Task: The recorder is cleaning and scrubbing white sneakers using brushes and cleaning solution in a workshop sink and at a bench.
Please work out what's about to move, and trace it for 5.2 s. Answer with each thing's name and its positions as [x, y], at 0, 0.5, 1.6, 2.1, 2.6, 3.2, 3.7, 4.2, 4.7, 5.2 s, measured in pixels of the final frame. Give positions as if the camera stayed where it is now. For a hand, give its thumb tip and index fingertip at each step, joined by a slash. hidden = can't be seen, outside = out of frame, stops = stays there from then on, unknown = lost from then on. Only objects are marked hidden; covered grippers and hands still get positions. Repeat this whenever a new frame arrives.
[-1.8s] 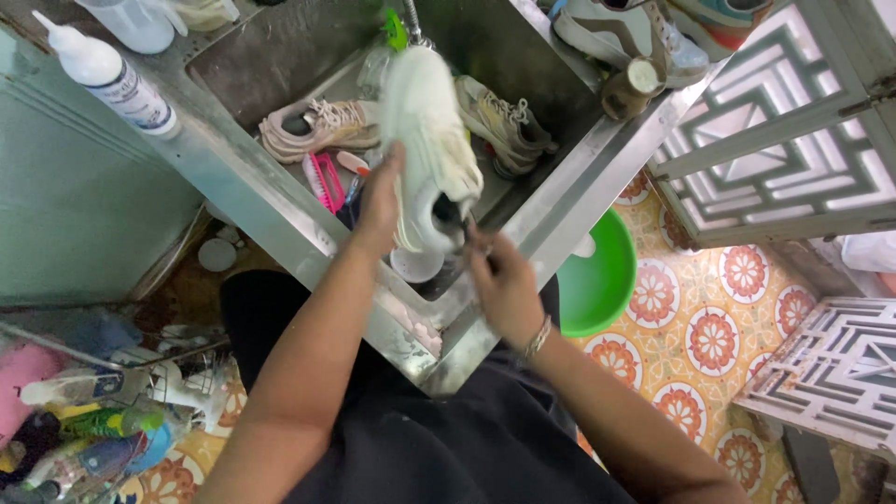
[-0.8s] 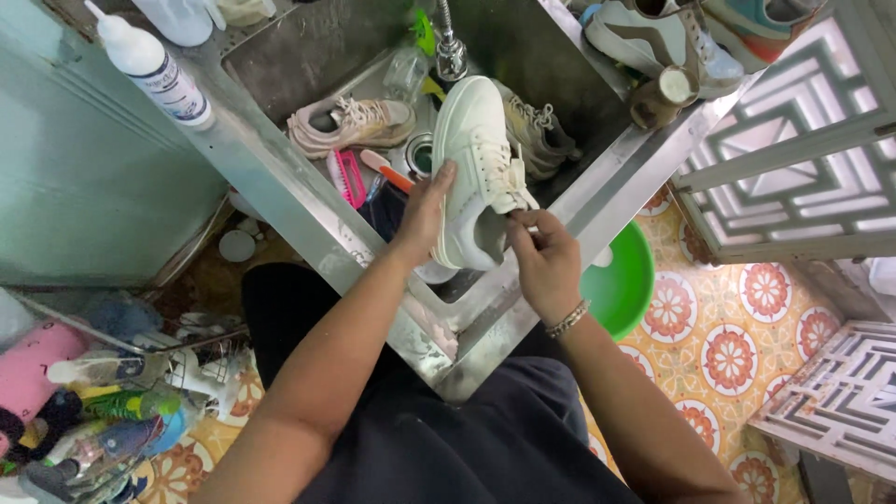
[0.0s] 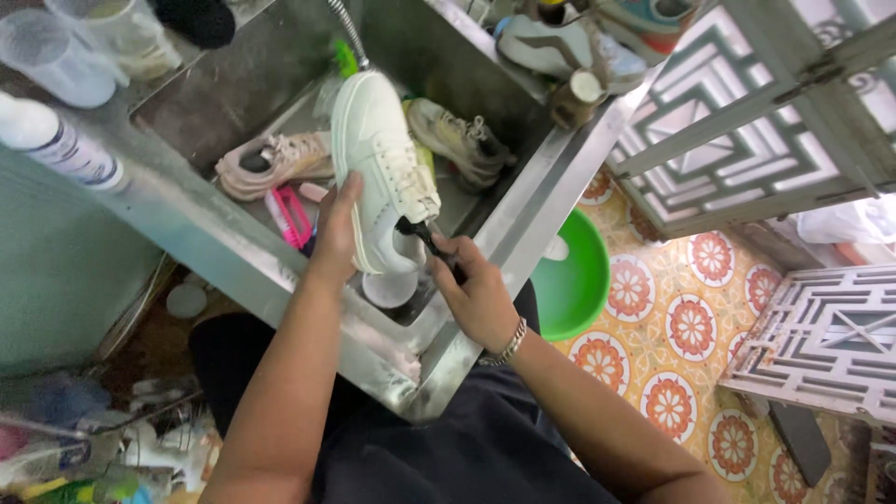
white sneaker: [381, 171] [363, 179] [377, 177] [365, 175] [387, 176] [308, 169] [382, 185] [431, 137] [413, 114] [358, 83]
black-handled brush: [428, 242] [427, 242] [413, 240] [410, 227] [415, 240] [445, 189] [430, 136] [416, 87] hidden hidden
left hand: [350, 172]/[385, 165] [333, 182]/[361, 174] [348, 176]/[381, 173] [329, 175]/[370, 171] [357, 177]/[392, 177] [247, 170]/[328, 148] [346, 166]/[359, 168] [337, 72]/[344, 82] [370, 117]/[427, 121] [321, 112]/[384, 105]
right hand: [433, 265]/[437, 244] [419, 240]/[416, 240] [407, 231]/[410, 229] [423, 240]/[419, 244] [419, 246]/[426, 250] [451, 211]/[454, 183] [400, 130]/[368, 148] [463, 90]/[458, 102] [470, 79]/[433, 106] [403, 148]/[410, 149]

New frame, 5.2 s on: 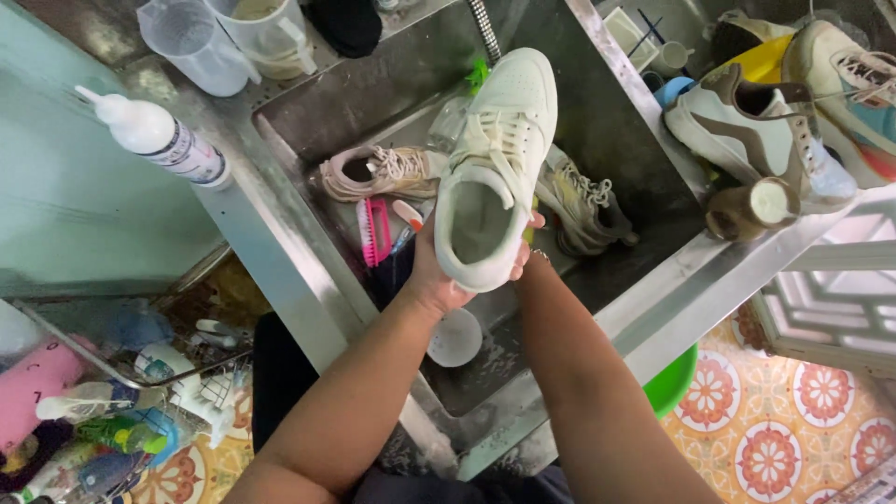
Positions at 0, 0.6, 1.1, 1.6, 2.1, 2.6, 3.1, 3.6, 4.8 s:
white sneaker: [497, 165] [521, 185] [495, 188] [544, 230] [565, 237] [550, 227] [535, 211] [543, 230] [522, 203]
small white-handled brush with dark bristles: hidden hidden [463, 337] [562, 314] [551, 307] [541, 301] [530, 295] hidden [521, 289]
left hand: [446, 185]/[518, 198] [454, 214]/[500, 199] [447, 214]/[479, 180] [503, 243]/[532, 217] [527, 245]/[552, 232] [525, 225]/[536, 220] [508, 210]/[528, 203] [523, 226]/[534, 208] [505, 191]/[525, 183]
right hand: [510, 202]/[516, 199] [489, 335]/[492, 302] [489, 371]/[476, 340] [552, 307]/[561, 290] [564, 316]/[564, 316] [551, 314]/[550, 302] [539, 324]/[538, 316] [544, 318]/[548, 328] [536, 317]/[542, 317]

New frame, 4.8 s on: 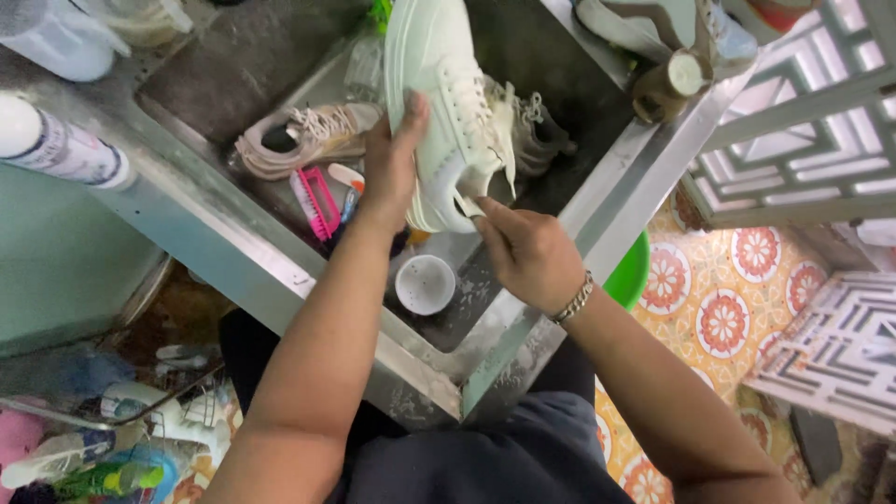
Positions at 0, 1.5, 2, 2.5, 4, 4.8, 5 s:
white sneaker: [441, 112] [454, 131] [497, 99] [524, 89] [457, 167] [472, 126] [473, 117]
small white-handled brush with dark bristles: [469, 207] hidden [446, 243] stops
flexible chrome faucet sprayer: [414, 65] [414, 65] [414, 65] [414, 65] [443, 60] [445, 52] [444, 48]
left hand: [417, 98]/[441, 95] [400, 104]/[447, 109] [375, 94]/[363, 96] outside [433, 84]/[447, 71] [439, 75]/[450, 55] [437, 75]/[449, 53]
right hand: [484, 218]/[490, 218] [505, 83]/[453, 80] [557, 69]/[514, 52] [587, 64]/[537, 44] [438, 149]/[433, 129] [470, 101]/[466, 85] [482, 93]/[467, 87]

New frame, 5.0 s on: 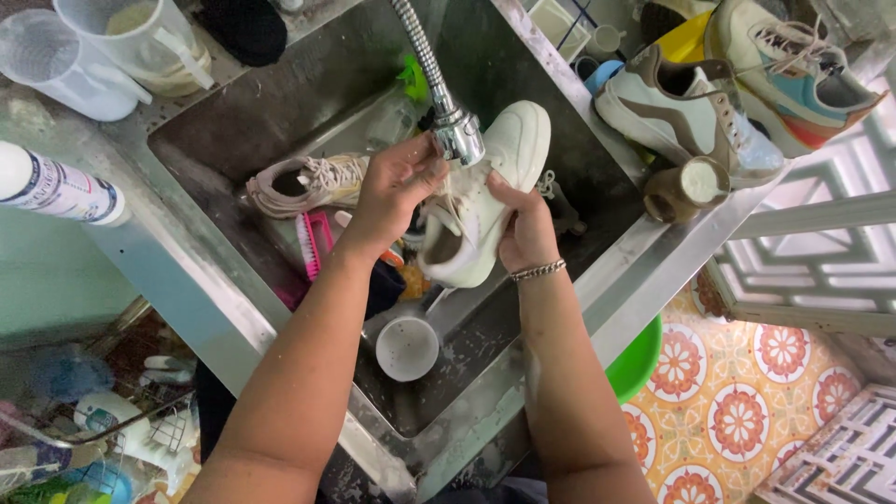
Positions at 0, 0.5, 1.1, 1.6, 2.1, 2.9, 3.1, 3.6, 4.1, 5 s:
white sneaker: [483, 196] [487, 189] [461, 209] [463, 218] [476, 195] [472, 94] [445, 62] [481, 85] [484, 189] [487, 175]
left hand: [446, 165]/[462, 141] [444, 164]/[458, 146] [450, 159]/[465, 135] [451, 156]/[463, 133] [450, 164]/[462, 144] [446, 168]/[452, 135] [438, 172]/[449, 157] [434, 174]/[442, 164] [439, 168]/[441, 171] [460, 171]/[457, 165]
right hand: [494, 176]/[482, 164] [500, 171]/[488, 161] [473, 174]/[458, 171] [474, 184]/[455, 183] [488, 170]/[470, 167] [472, 102]/[458, 104] [470, 36]/[449, 32] [479, 84]/[470, 86] [495, 173]/[492, 160] [493, 172]/[495, 155]

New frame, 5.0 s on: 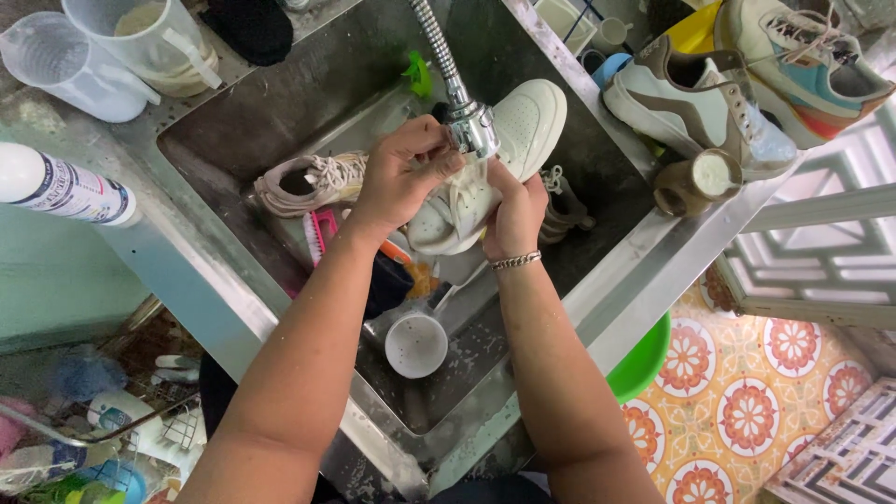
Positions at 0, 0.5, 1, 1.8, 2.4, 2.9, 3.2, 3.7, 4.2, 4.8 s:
white sneaker: [490, 168] [501, 164] [536, 151] [552, 145] [563, 147] [562, 159] [554, 169] [545, 170] [505, 172] [502, 162]
flexible chrome faucet sprayer: [472, 130] [476, 133] [472, 135] [458, 157] [442, 165] [432, 158] [435, 149] [446, 130] [448, 130] [467, 149]
left hand: [465, 162]/[461, 156] [464, 161]/[473, 148] [462, 161]/[471, 149] [455, 175]/[458, 162] [442, 174]/[441, 162] [441, 160]/[435, 153] [438, 154]/[435, 147] [445, 158]/[439, 150] [462, 162]/[445, 158] [486, 204]/[458, 132]
right hand: [496, 164]/[498, 147] [516, 147]/[512, 138] [535, 146]/[553, 137] [524, 151]/[603, 140] [547, 140]/[575, 137] [572, 140]/[614, 140] [569, 142]/[613, 139] [563, 141]/[596, 135] [541, 138]/[521, 140] [514, 134]/[492, 134]

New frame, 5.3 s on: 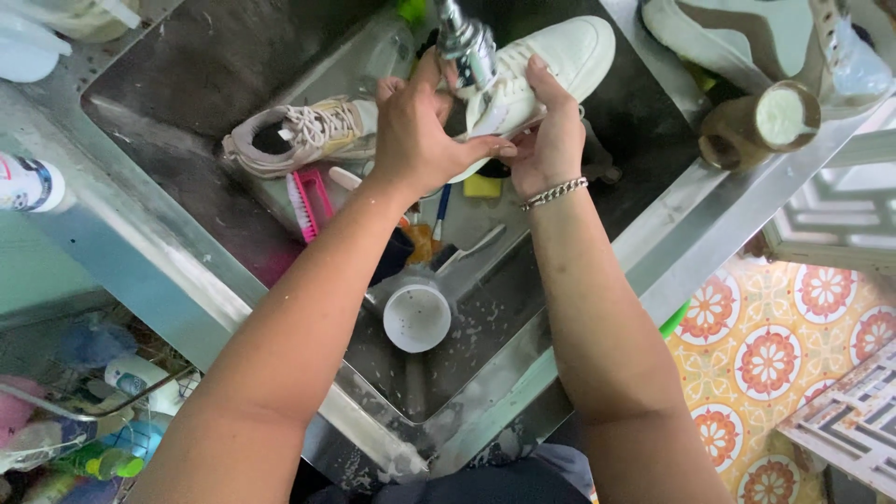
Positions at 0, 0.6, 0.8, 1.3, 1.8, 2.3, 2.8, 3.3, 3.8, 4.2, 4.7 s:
white sneaker: [529, 87] [573, 64] [568, 71] [591, 55] [516, 103] [552, 54] [480, 111] [464, 143] [476, 155] [470, 140] [477, 136]
flexible chrome faucet sprayer: [468, 53] [468, 53] [468, 53] [468, 53] [468, 53] [468, 53] [386, 80] hidden hidden hidden hidden
left hand: [512, 149]/[463, 50] [458, 118]/[457, 86] [454, 122]/[456, 116] [475, 132]/[494, 93] [461, 106]/[478, 110] [464, 110]/[465, 94] [417, 124]/[412, 85] [443, 81]/[471, 53] [419, 100]/[436, 43] [415, 105]/[437, 53] [407, 88]/[435, 50]
right hand: [538, 62]/[515, 68] [564, 53]/[574, 44] [566, 57]/[578, 48] [583, 49]/[614, 32] [513, 128]/[578, 75] [536, 65]/[582, 46] [470, 96]/[468, 102] [493, 116]/[471, 111] [477, 172]/[478, 131] [480, 151]/[479, 116] [508, 110]/[481, 120]

